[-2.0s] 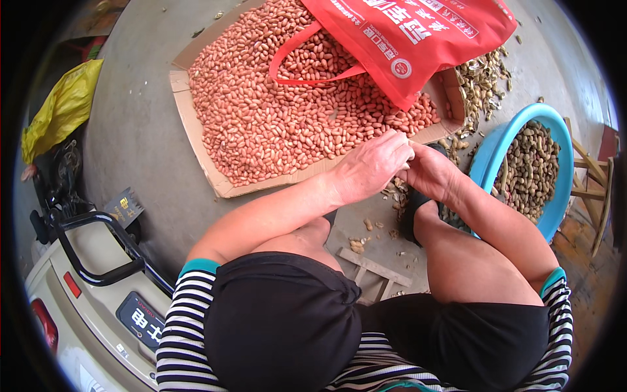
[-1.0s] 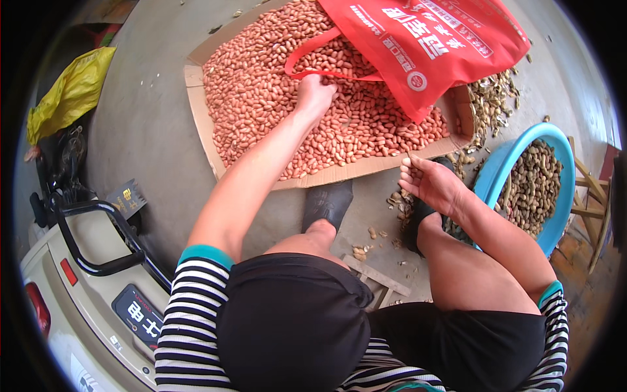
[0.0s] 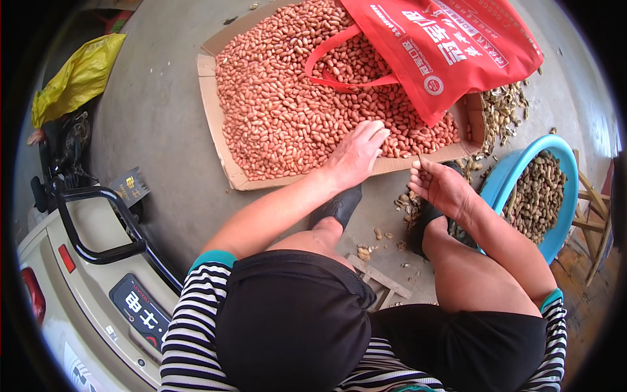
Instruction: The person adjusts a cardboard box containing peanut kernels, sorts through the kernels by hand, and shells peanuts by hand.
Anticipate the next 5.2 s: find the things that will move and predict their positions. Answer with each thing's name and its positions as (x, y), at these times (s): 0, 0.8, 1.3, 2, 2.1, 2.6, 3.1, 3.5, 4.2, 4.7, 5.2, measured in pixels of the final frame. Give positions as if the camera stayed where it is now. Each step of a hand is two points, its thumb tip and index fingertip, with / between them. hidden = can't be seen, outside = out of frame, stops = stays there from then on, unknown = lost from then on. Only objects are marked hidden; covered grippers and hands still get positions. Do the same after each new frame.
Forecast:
left hand: (378, 148)/(385, 132) (318, 93)/(317, 91) (395, 171)/(393, 171) (370, 133)/(375, 125) (364, 130)/(366, 125) (302, 114)/(304, 110) (330, 124)/(334, 122) (347, 122)/(351, 120) (412, 169)/(415, 164) (387, 149)/(390, 146) (335, 132)/(337, 131)
right hand: (424, 159)/(413, 165) (424, 160)/(414, 166) (409, 170)/(402, 173) (421, 161)/(414, 164) (420, 161)/(413, 164) (422, 162)/(415, 164) (421, 164)/(415, 166) (421, 166)/(415, 169) (421, 159)/(412, 160) (422, 158)/(414, 160) (473, 156)/(469, 160)

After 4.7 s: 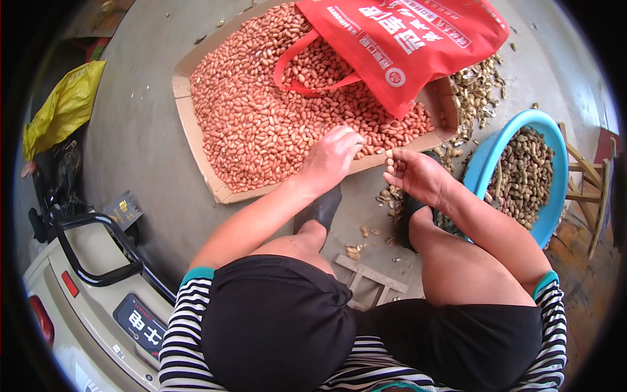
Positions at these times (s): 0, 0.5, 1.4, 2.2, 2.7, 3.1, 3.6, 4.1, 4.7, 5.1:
left hand: (358, 148)/(360, 144) (303, 138)/(305, 136) (480, 255)/(503, 201) (499, 196)/(499, 182) (461, 213)/(463, 194) (464, 228)/(471, 210) (469, 236)/(475, 220) (476, 240)/(477, 223) (480, 237)/(485, 217) (467, 244)/(472, 226)
right hand: (395, 152)/(387, 155) (446, 142)/(442, 147) (508, 231)/(507, 231) (610, 229)/(610, 211) (566, 186)/(563, 167) (576, 198)/(572, 183) (587, 235)/(586, 195) unknown

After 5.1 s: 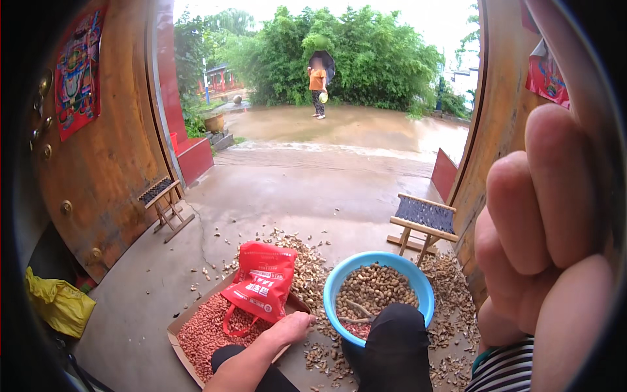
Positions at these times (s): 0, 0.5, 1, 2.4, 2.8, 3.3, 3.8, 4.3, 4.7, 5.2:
right hand: (524, 170)/(457, 57) (343, 309)/(329, 227) (287, 306)/(281, 304) (271, 299)/(264, 295) (269, 300)/(261, 296) (262, 300)/(255, 298) (260, 304)/(253, 300) stops

